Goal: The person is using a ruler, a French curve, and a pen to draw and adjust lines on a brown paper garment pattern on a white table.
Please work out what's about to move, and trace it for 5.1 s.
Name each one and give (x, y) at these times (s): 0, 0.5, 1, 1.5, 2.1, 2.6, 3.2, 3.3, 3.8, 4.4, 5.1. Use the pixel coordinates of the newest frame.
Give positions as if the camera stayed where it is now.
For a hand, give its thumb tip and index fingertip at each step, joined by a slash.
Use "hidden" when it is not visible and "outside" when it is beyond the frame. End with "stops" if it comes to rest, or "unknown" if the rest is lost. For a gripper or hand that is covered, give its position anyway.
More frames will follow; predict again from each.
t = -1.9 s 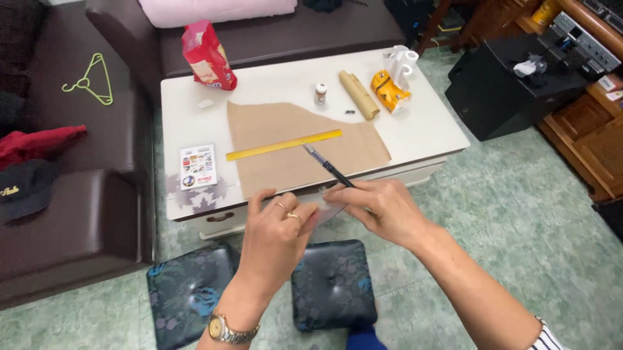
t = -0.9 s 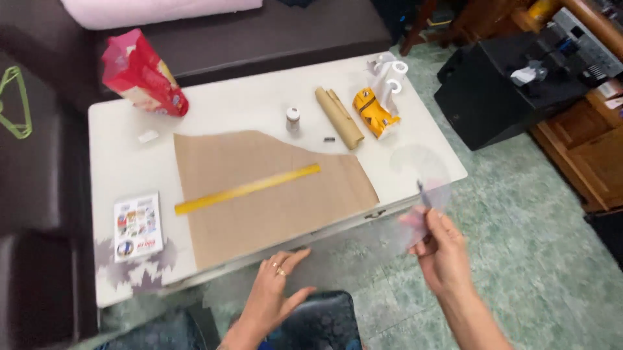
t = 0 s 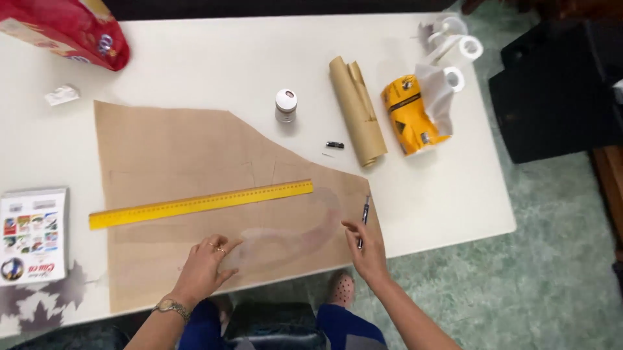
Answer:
clear pink French curve: (255, 249) (244, 240) (243, 232) (243, 216) (244, 218) (247, 225) (246, 222) (246, 223) (246, 224) (245, 225) (242, 231)
black pen: (363, 222) (350, 217) (349, 202) (357, 193) (359, 179) (350, 176) (357, 172) (357, 172) (349, 175) stops
left hand: (237, 269)/(241, 239) (221, 253)/(228, 232) (225, 248)/(217, 221) (233, 231)/(221, 203) (234, 231)/(230, 211) (231, 245)/(228, 219) (232, 245)/(228, 216) (232, 246)/(228, 216) (227, 247)/(226, 220) (231, 246)/(229, 222) (225, 250)/(227, 226)
right hand: (348, 231)/(343, 222) (330, 239)/(329, 218) (326, 233)/(329, 210) (334, 211)/(340, 193) (347, 193)/(342, 188) (342, 191)/(333, 182) (348, 188)/(341, 174) (349, 188)/(342, 174) (343, 190)/(334, 177) (343, 188)/(333, 181) (337, 190)/(332, 181)

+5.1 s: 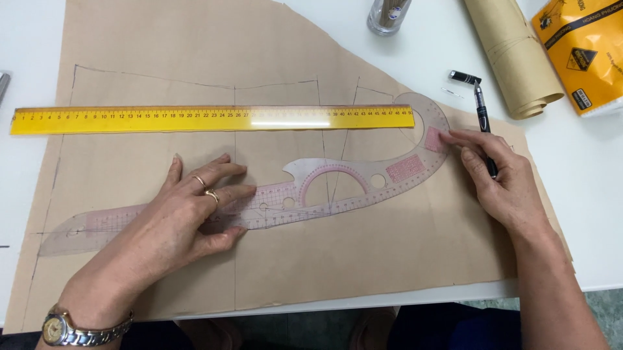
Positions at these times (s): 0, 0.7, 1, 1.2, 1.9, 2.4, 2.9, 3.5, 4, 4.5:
clear pink French curve: (277, 202) (281, 204) (279, 198) (280, 199) (280, 203) (280, 200) (289, 197) (290, 198) (295, 199) (288, 199)
left hand: (241, 233)/(252, 190) (272, 229)/(278, 200) (264, 221)/(271, 195) (265, 227)/(270, 201) (265, 228)/(269, 208) (264, 226)/(272, 203) (293, 225)/(309, 206) (294, 225)/(310, 207) (289, 230)/(315, 207) (285, 290)/(307, 205)

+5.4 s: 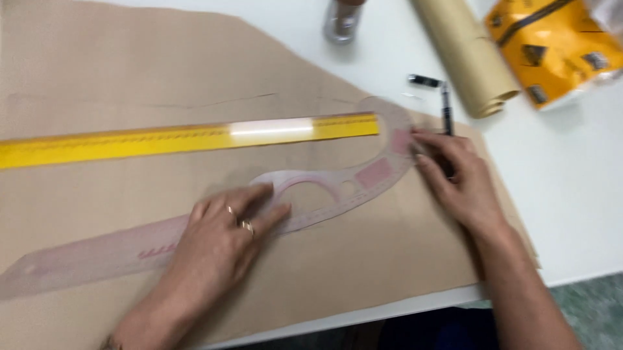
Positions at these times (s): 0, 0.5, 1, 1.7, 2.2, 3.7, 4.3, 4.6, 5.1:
clear pink French curve: (274, 201) (250, 216) (248, 219) (183, 229) (176, 234) (180, 235) (181, 236) (188, 234) (198, 231)
black pen: (448, 124) (447, 123) (443, 123) (359, 160) (348, 162) (360, 162) (361, 162) (366, 160) (378, 161)
left hand: (266, 234)/(287, 206) (202, 262)/(200, 218) (201, 257)/(205, 207) (137, 273)/(156, 208) (127, 283)/(151, 218) (145, 277)/(153, 215) (147, 277)/(153, 217) (155, 276)/(162, 218) (164, 273)/(170, 214)
right hand: (418, 159)/(414, 137) (418, 159)/(413, 135) (416, 160)/(411, 136) (345, 221)/(334, 186) (338, 220)/(326, 190) (350, 210)/(335, 186) (353, 209)/(338, 186) (363, 194)/(344, 183) (373, 194)/(352, 184)

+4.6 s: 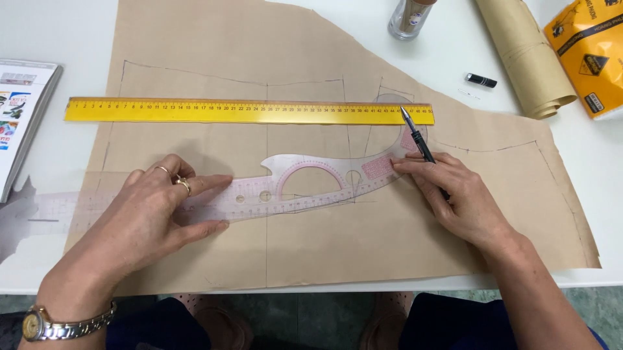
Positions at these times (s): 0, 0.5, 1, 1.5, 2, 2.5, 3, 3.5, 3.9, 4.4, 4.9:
clear pink French curve: (253, 194) (261, 194) (263, 193) (263, 194) (262, 194) (261, 196) (270, 194) (292, 188) (291, 190) (310, 187) (314, 191)
black pen: (422, 146) (432, 147) (434, 147) (435, 147) (435, 147) (484, 126) (518, 118) (509, 125) (508, 125) (516, 122) (515, 123)
left hand: (220, 228)/(229, 179) (228, 227)/(236, 178) (230, 226)/(237, 178) (229, 227)/(237, 178) (229, 227)/(237, 178) (218, 230)/(226, 178) (235, 225)/(239, 176) (243, 224)/(246, 175) (240, 227)/(244, 177) (280, 219)/(283, 175) (283, 222)/(289, 177)
right hand: (415, 178)/(397, 166) (424, 178)/(404, 168) (424, 179)/(407, 168) (424, 180)/(407, 168) (424, 180)/(407, 169) (467, 156)/(449, 141) (494, 139)/(480, 126) (490, 142)/(473, 131) stops

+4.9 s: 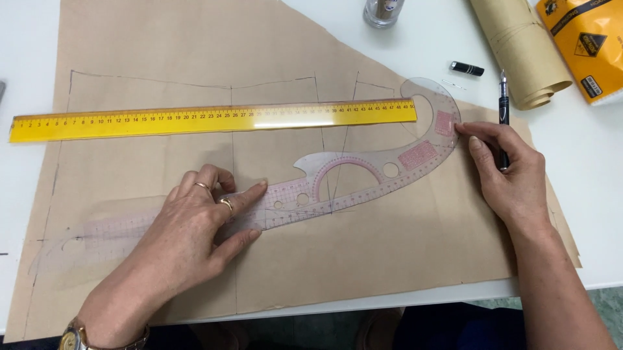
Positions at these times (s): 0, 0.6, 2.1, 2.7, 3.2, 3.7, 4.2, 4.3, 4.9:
right hand: (474, 138)/(462, 128) (471, 139)/(458, 130) (483, 134)/(466, 128) (482, 131)/(466, 127) (483, 129)/(467, 127) (485, 130)/(470, 126) (482, 131)/(467, 126) stops

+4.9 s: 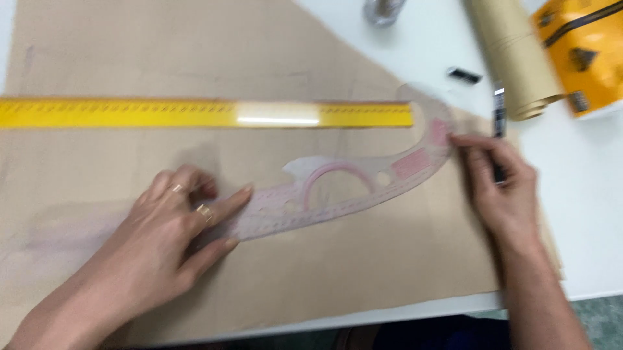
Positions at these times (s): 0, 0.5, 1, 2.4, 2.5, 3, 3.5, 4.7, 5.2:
clear pink French curve: (274, 209) (265, 209) (265, 209) (286, 187) (287, 186) (286, 187) (294, 186) (300, 176) (297, 176)
black pen: (499, 128) (494, 128) (493, 128) (491, 124) (492, 124) (610, 130) (433, 205) (394, 228) (435, 203)
left hand: (232, 241)/(248, 191) (210, 253)/(227, 200) (209, 251)/(225, 199) (264, 220)/(295, 208) (262, 220)/(305, 207) (262, 214)/(317, 205) (287, 210)/(325, 206) (296, 204)/(331, 195) (290, 201)/(334, 195)
right hand: (472, 148)/(457, 141) (468, 150)/(452, 138) (445, 159)/(449, 138) (434, 160)/(448, 140) (434, 161)/(448, 140) (576, 138)/(580, 102) (438, 199)/(408, 191) (381, 228)/(369, 220) (424, 202)/(411, 199)

